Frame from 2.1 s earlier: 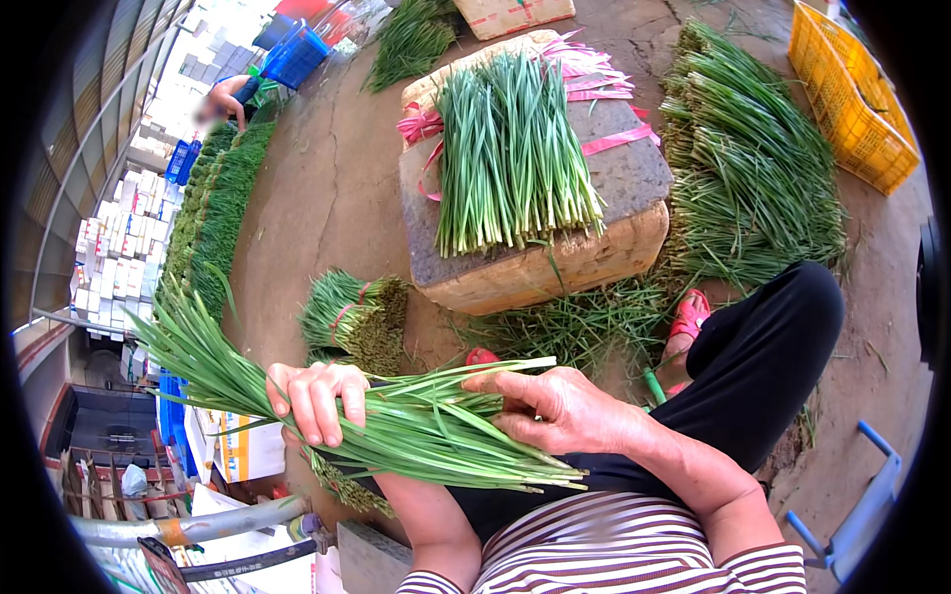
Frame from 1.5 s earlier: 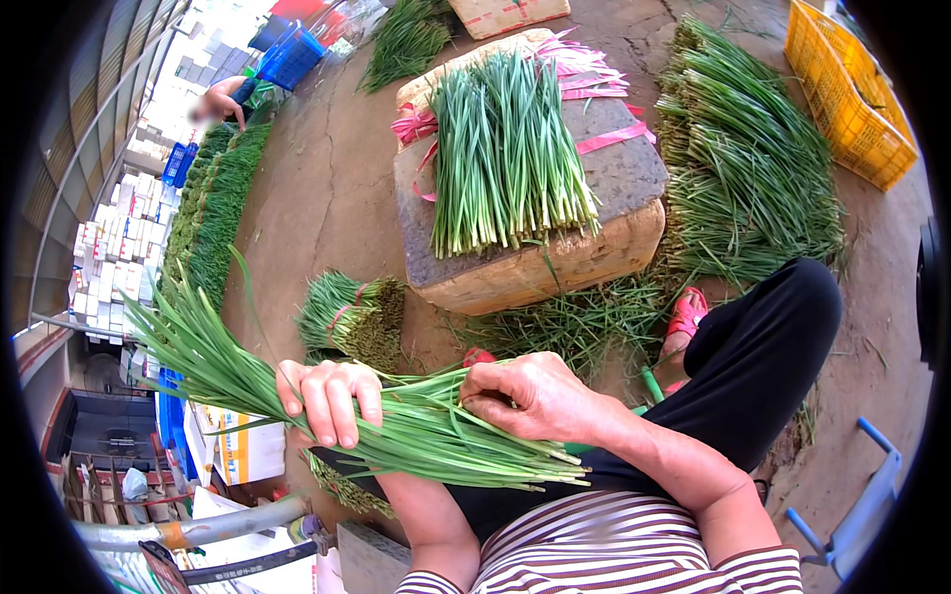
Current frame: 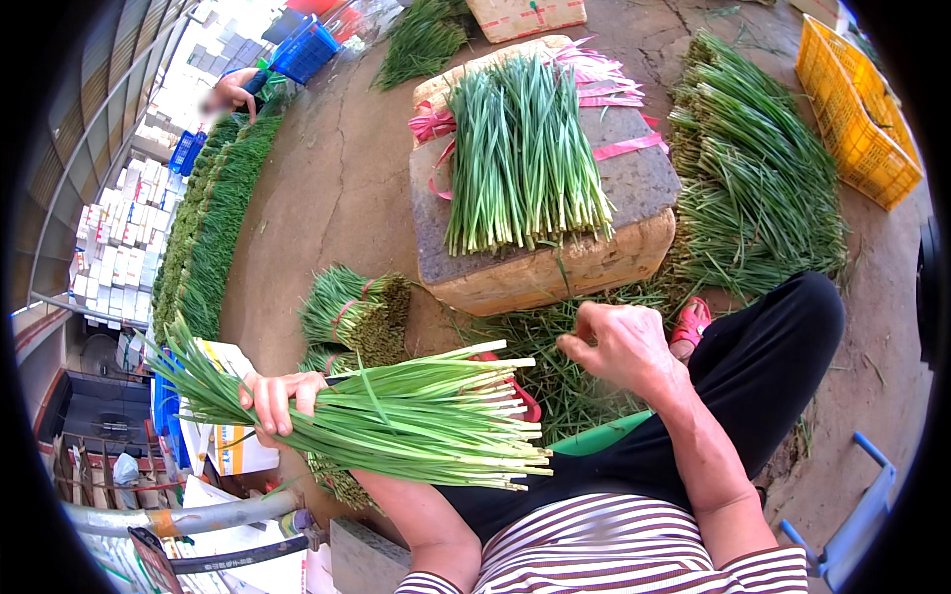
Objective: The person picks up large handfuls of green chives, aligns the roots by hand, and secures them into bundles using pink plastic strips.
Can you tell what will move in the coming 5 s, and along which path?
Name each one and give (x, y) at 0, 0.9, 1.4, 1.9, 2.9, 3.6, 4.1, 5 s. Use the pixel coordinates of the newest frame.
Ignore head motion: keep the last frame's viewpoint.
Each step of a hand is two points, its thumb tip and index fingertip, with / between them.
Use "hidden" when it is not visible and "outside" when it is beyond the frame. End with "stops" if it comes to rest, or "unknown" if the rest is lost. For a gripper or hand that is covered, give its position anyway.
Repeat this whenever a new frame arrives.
bunch of green chives: (357, 417) (363, 414) (366, 412) (359, 414) (365, 412) (373, 412) (348, 414) (364, 361)
left hand: (261, 433)/(246, 406) (271, 439)/(252, 410) (274, 433)/(255, 401) (265, 430)/(249, 404) (273, 439)/(253, 405) (293, 437)/(267, 401) (255, 434)/(238, 404) (275, 372)/(280, 362)
right hand: (574, 339)/(591, 337) (507, 379)/(494, 385) (484, 384)/(478, 386) (533, 357)/(525, 364) (513, 393)/(497, 375) (497, 396)/(487, 394) (597, 357)/(589, 362) (540, 358)/(529, 353)

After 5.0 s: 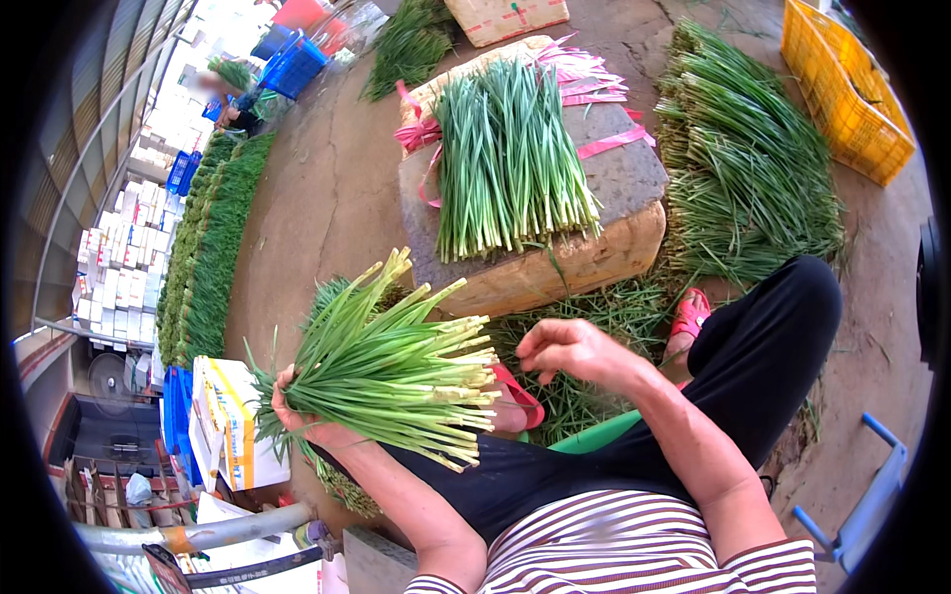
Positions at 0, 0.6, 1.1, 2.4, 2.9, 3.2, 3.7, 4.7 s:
bunch of green chives: (364, 371) (378, 354) (375, 347) (394, 354) (350, 362) (331, 332) (628, 167) (723, 196)
left hand: (278, 386)/(282, 376) (294, 366)/(301, 358) (295, 370)/(299, 364) (303, 356)/(306, 351) (284, 343)/(277, 330) (311, 295)/(305, 271) (653, 142)/(636, 141) (686, 372)/(681, 306)
right hand: (535, 359)/(525, 355) (510, 362)/(502, 343) (552, 308)/(541, 316) (532, 290)/(527, 288) (566, 351)/(565, 356) (593, 302)/(601, 291) (670, 284)/(618, 259) (710, 232)/(681, 222)

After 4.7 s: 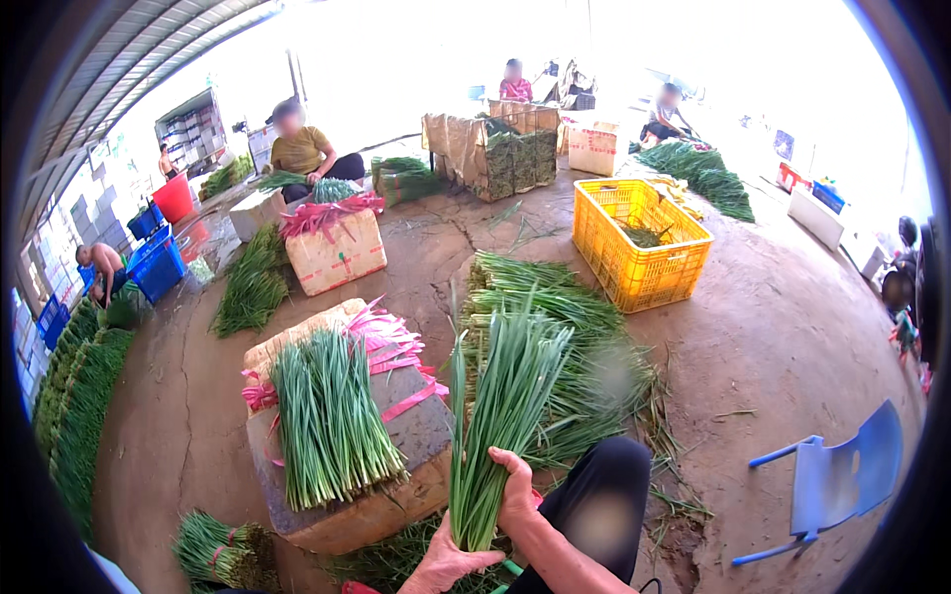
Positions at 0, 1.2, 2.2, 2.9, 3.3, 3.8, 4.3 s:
bunch of green chives: (498, 423) (467, 388) (382, 457) (389, 492) (389, 499) (391, 504) (396, 505)
left hand: (505, 553)/(485, 511) (389, 412)/(419, 377) (375, 569)/(375, 535) outside/(380, 586) outside/(381, 588) outside/(382, 592) outside
right hand: (496, 451)/(473, 451) (465, 486)/(477, 465) (432, 549)/(438, 549) (458, 450)/(458, 443) (450, 467)/(447, 465) (443, 470)/(444, 473) (466, 442)/(457, 438)

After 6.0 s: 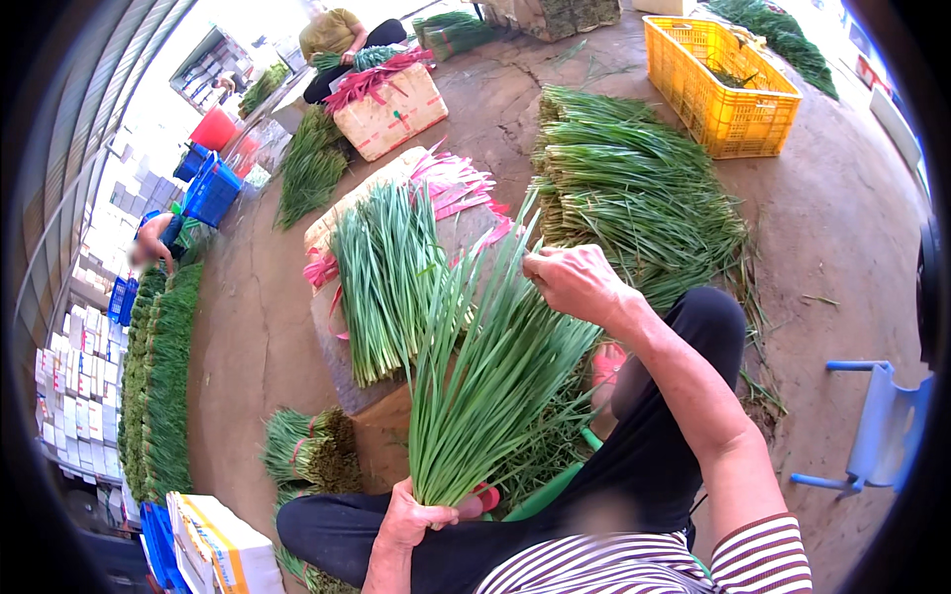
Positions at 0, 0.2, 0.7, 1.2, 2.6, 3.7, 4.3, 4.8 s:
bunch of green chives: (478, 374) (478, 377) (496, 394) (488, 376) (479, 374) (469, 360) (455, 359) (417, 358)
left hand: (457, 515)/(459, 485) (454, 516)/(462, 481) (461, 519)/(468, 480) (456, 519)/(464, 487) (456, 511)/(451, 487) (447, 516)/(445, 491) (442, 514)/(446, 480) (418, 503)/(427, 468)
right hand: (536, 274)/(530, 267) (542, 279)/(545, 277) (524, 260)/(514, 247) (563, 214)/(556, 221) (541, 303)/(538, 295) (547, 269)/(545, 266) (547, 256)/(540, 266) (580, 282)/(555, 282)

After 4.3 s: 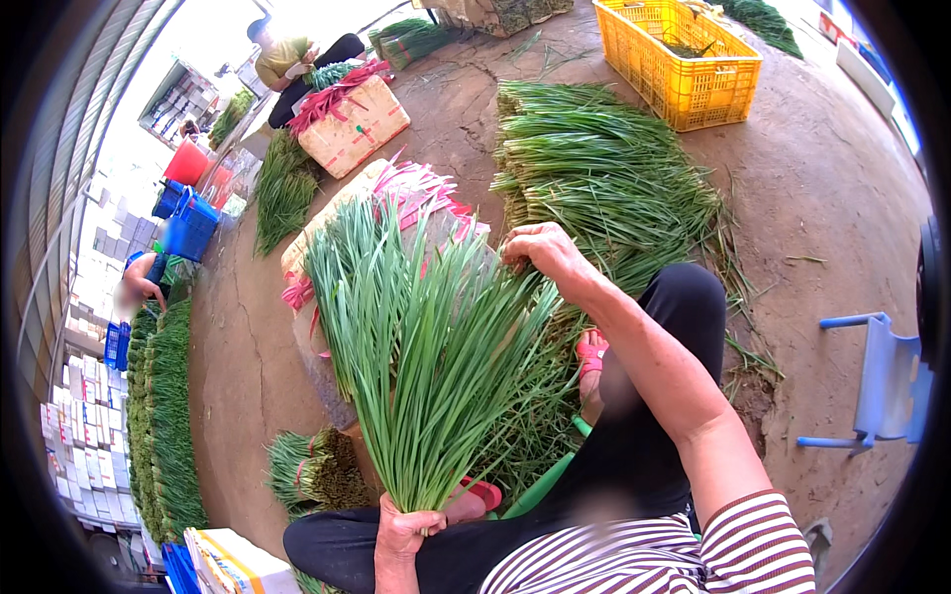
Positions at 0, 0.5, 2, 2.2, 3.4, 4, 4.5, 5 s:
bunch of green chives: (431, 364) (394, 367) (480, 335) (461, 352) (385, 500) (382, 505) (384, 511) (381, 499)
left hand: (437, 517)/(437, 484) (411, 509)/(417, 474) (479, 480)/(408, 424) (442, 489)/(394, 450) outside/(345, 586) stops
right hand: (507, 251)/(502, 262) (529, 274)/(506, 277) (471, 378)/(432, 384) (442, 407)/(408, 417) (387, 487)/(382, 479) (361, 513)/(365, 506) (353, 461)/(348, 449) (344, 525)/(336, 507)

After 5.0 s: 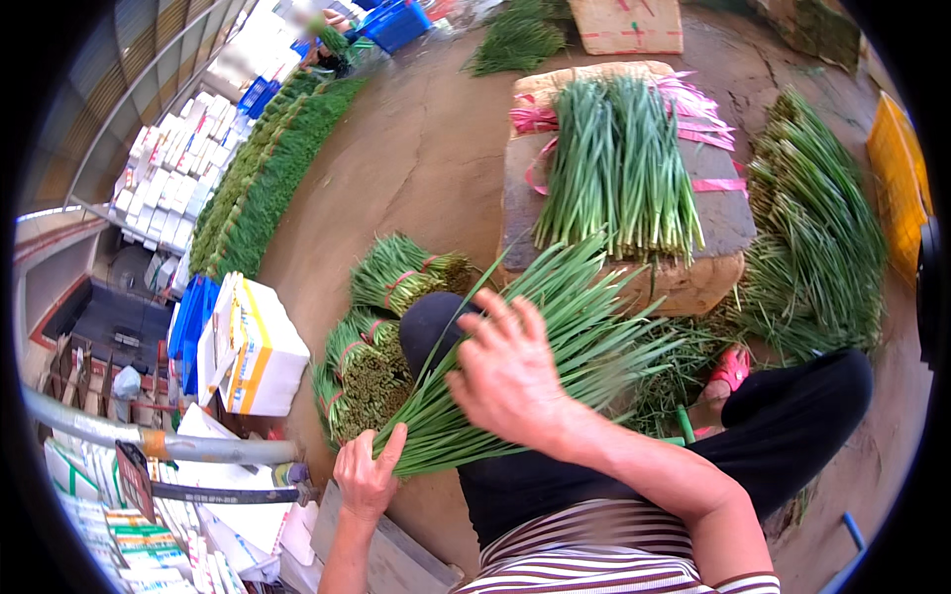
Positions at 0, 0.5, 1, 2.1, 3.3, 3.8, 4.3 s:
bunch of green chives: (498, 364) (485, 392) (479, 389) (481, 386) (481, 379) stops
left hand: (388, 455)/(400, 426) (385, 470)/(371, 449) (385, 468)/(370, 445) (397, 466)/(377, 440) (397, 465)/(380, 440) (396, 469)/(383, 442) (387, 470)/(365, 449)
right hand: (463, 373)/(469, 349) (672, 297)/(670, 280) (577, 325)/(571, 307) (601, 309)/(601, 299) (582, 370)/(600, 367) (523, 411)/(522, 404) (491, 426)/(490, 416)

